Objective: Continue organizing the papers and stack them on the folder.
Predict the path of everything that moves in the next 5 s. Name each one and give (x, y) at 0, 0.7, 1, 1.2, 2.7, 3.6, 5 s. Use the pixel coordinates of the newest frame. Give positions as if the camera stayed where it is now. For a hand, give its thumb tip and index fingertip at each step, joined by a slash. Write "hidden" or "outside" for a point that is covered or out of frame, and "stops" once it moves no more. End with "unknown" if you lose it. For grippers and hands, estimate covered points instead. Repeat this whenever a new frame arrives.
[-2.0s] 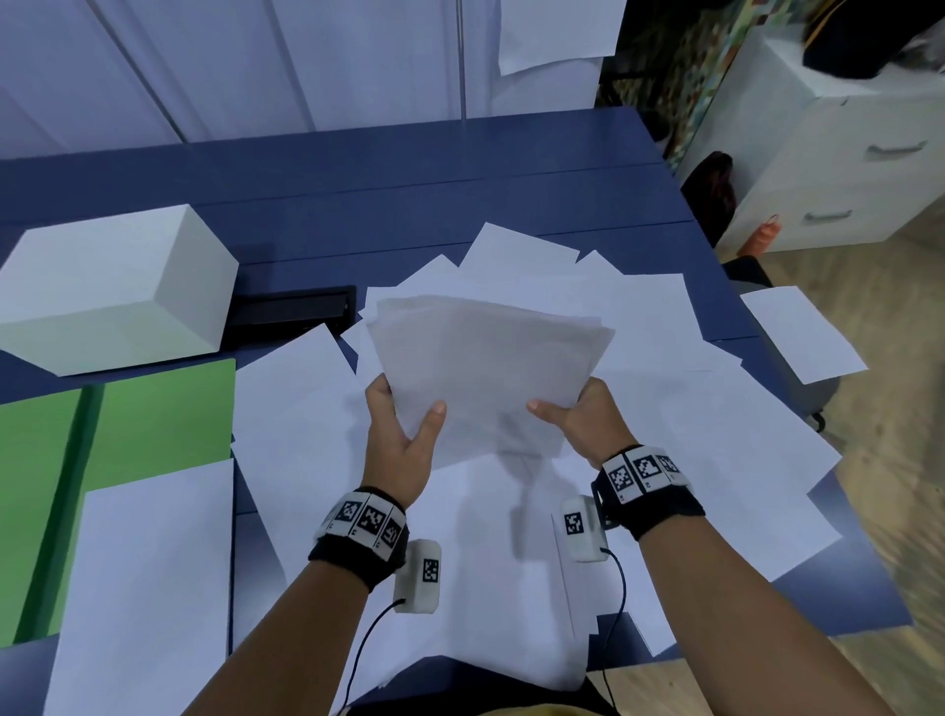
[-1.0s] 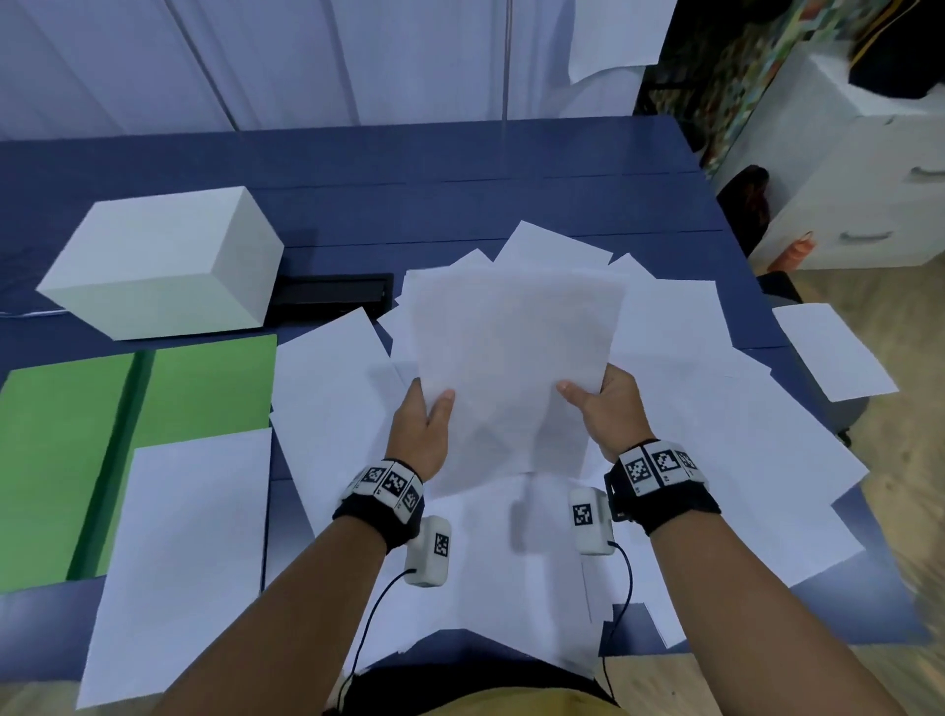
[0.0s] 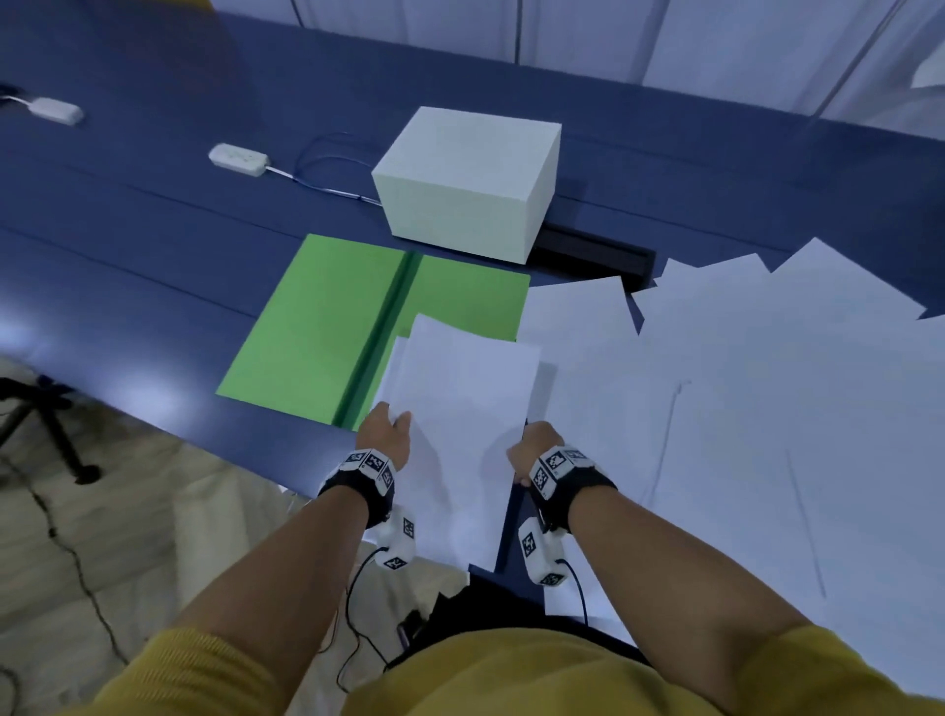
bunch of white paper sheets: (461, 440) (429, 448) (417, 443) stops
bunch of white paper sheets: hidden hidden (580, 408) (597, 411) (703, 366) (754, 459) (749, 475)
left hand: (405, 411)/(382, 405) (419, 412)/(393, 391) (558, 418)/(518, 406) (572, 415)/(516, 405) (701, 370)/(694, 370) (702, 443)/(689, 399) (701, 476)/(700, 438)
right hand: (515, 457)/(516, 459) (537, 430)/(546, 427) (637, 427)/(654, 416) (660, 446)/(676, 425) (726, 400)/(713, 416) (822, 494)/(828, 477) (796, 496)/(804, 507)

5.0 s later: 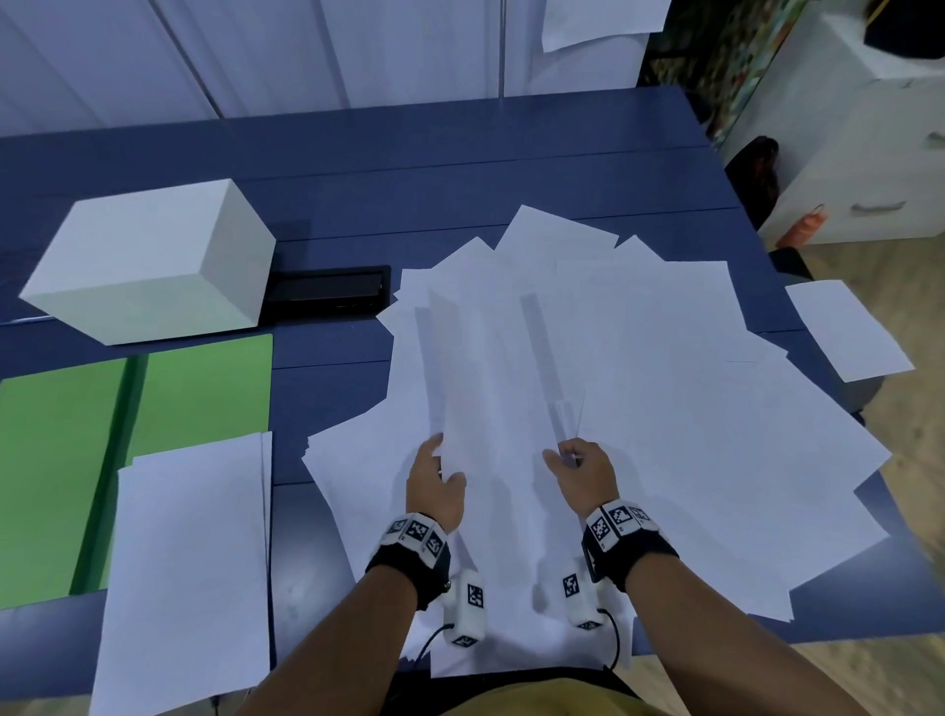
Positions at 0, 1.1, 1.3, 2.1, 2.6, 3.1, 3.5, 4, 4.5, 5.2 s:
bunch of white paper sheets: (502, 450) (504, 475) (495, 478) (509, 434) (517, 390) (502, 348) (512, 370) (513, 353) (504, 349) (281, 483)
left hand: (456, 473)/(447, 437) (457, 484)/(450, 475) (454, 492)/(441, 485) (470, 434)/(422, 413) (454, 415)/(456, 394) (456, 384)/(437, 383) (453, 385)/(437, 362) (454, 397)/(447, 371) (426, 398)/(435, 367) (186, 486)/(188, 473)
right hand: (546, 451)/(554, 458) (553, 453)/(572, 465) (538, 460)/(552, 471) (548, 418)/(543, 411) (558, 395)/(563, 379) (568, 381)/(570, 360) (565, 377)/(571, 360) (555, 383)/(559, 367) (555, 373)/(557, 355) (347, 455)/(360, 445)

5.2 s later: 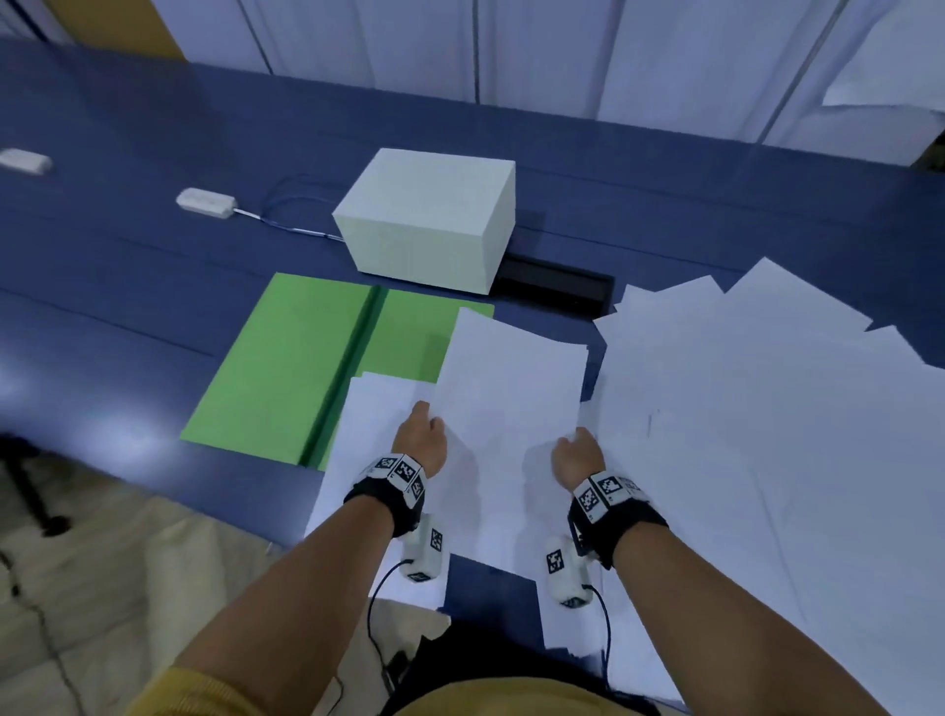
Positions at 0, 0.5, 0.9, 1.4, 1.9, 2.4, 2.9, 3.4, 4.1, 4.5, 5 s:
bunch of white paper sheets: (502, 443) (402, 481) (404, 482) (419, 450) stops
bunch of white paper sheets: hidden hidden hidden hidden (657, 526) (685, 533) (716, 537) (720, 519) (710, 468) (712, 469) (731, 478)
single white paper sheet: hidden hidden hidden hidden hidden hidden hidden hidden (837, 508) (862, 453) outside
left hand: (431, 415)/(425, 403) (340, 461)/(333, 452) (345, 467)/(334, 457) (373, 446)/(348, 422) (588, 500)/(570, 481) (655, 504)/(635, 503) (694, 461)/(695, 456) (685, 449)/(677, 440) (678, 439)/(672, 441) (685, 452)/(683, 457) (694, 440)/(692, 446)
right hand: (567, 442)/(572, 436) (463, 479)/(474, 471) (452, 480)/(472, 476) (485, 455)/(494, 459) (741, 525)/(789, 521) (753, 553)/(781, 539) (755, 521)/(798, 501) (786, 496)/(817, 522) (802, 446)/(849, 462) (792, 443)/(841, 460) outside

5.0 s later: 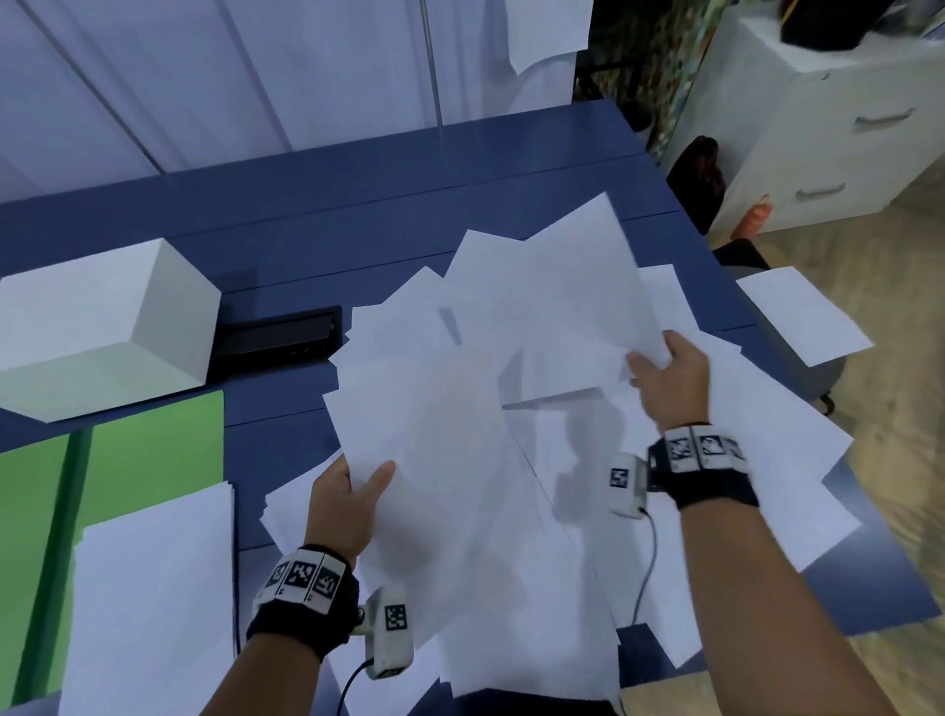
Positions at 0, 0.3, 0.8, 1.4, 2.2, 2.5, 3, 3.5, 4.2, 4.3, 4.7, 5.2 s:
bunch of white paper sheets: (436, 480) (427, 459) (488, 516) (455, 517) (467, 507) (472, 502) (524, 461) (496, 520) (516, 522) (514, 517) (504, 478) (536, 519)
single white paper sheet: (583, 303) (642, 404) (486, 501) hidden hidden hidden hidden hidden hidden hidden hidden hidden
left hand: (387, 463)/(388, 469) (381, 448)/(383, 444) (446, 478)/(462, 478) (425, 476)/(387, 465) (429, 486)/(410, 468) (435, 483)/(415, 479) (456, 439)/(454, 412) (432, 485)/(414, 496) (462, 492)/(472, 502) (453, 477)/(477, 490) (432, 444)/(440, 445) (460, 461)/(479, 466)
right hand: (633, 360)/(633, 358) (739, 354)/(738, 354) (520, 407)/(526, 410) (505, 425)/(521, 427) (636, 430)/(685, 424) (640, 423)/(648, 420) (585, 436)/(578, 433) (547, 451)/(527, 454) (533, 489)/(519, 467) (528, 485)/(512, 463) (551, 449)/(539, 428) (534, 473)/(511, 446)

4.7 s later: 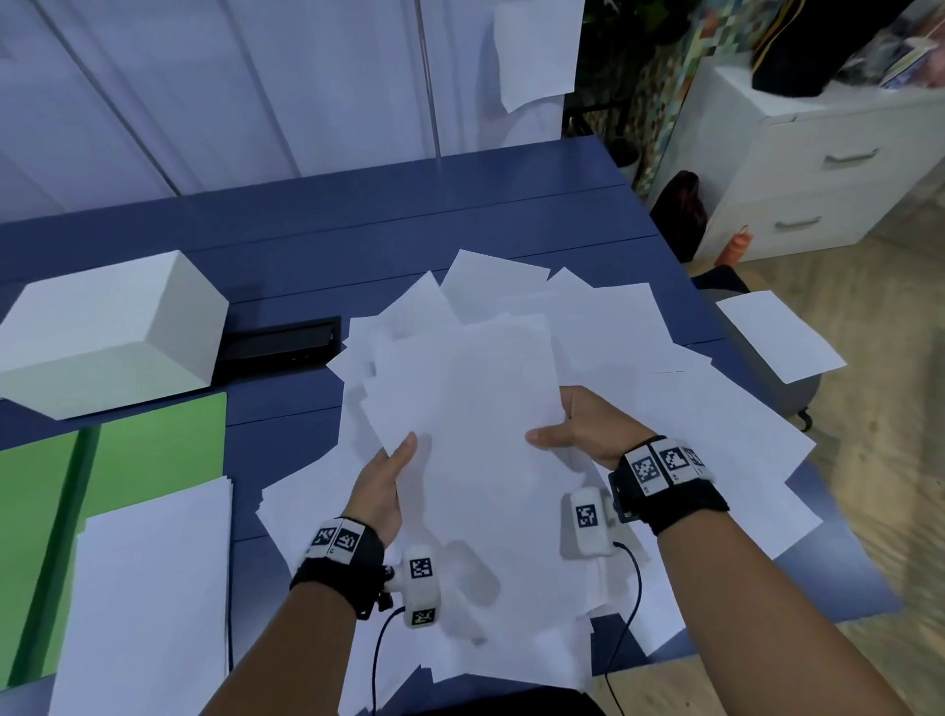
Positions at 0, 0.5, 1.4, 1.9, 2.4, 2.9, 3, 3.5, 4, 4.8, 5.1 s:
bunch of white paper sheets: (484, 465) (511, 500) (458, 358) (473, 395) (471, 399) (456, 388) (455, 393) (456, 394) (458, 395) (447, 399) (401, 410)
left hand: (418, 433)/(428, 438) (444, 447)/(463, 458) (415, 400)/(404, 387) (446, 422)/(413, 400) (421, 421)/(415, 410) (403, 417)/(395, 396) (400, 417)/(395, 392) (405, 433)/(403, 399) (409, 442)/(408, 412) (395, 442)/(389, 412) (335, 432)/(331, 418)
right hand: (527, 437)/(516, 419) (508, 453)/(488, 431) (526, 389)/(532, 371) (520, 413)/(532, 404) (516, 406)/(522, 391) (516, 399)/(513, 379) (516, 396)/(512, 377) (512, 412)/(509, 384) (520, 409)/(514, 398) (514, 408)/(502, 397) (470, 408)/(477, 419)

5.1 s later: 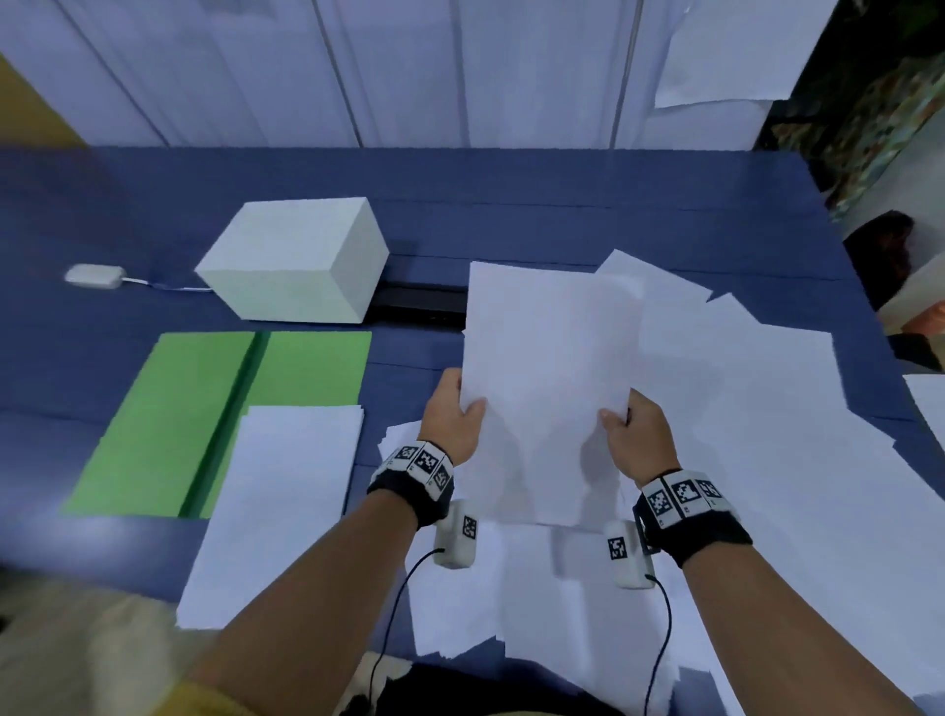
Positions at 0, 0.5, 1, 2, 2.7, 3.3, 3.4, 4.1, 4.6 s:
bunch of white paper sheets: (546, 396) (356, 480) (278, 514) (292, 477) stops
bunch of white paper sheets: hidden hidden hidden hidden (564, 537) (589, 533) (582, 531) (556, 480) (523, 493)
left hand: (478, 398)/(476, 384) (292, 468)/(283, 447) (226, 501)/(222, 483) (282, 463)/(265, 437) (531, 487)/(515, 466) (557, 489)/(544, 469) (547, 489)/(540, 482) (510, 423)/(521, 419) (496, 440)/(502, 449)
right hand: (608, 413)/(614, 426) (412, 473)/(415, 478) (345, 502)/(345, 505) (409, 462)/(430, 450) (627, 514)/(671, 501) (624, 525)/(659, 503) (626, 523)/(659, 503) (664, 461)/(702, 454) (681, 472)/(739, 464)

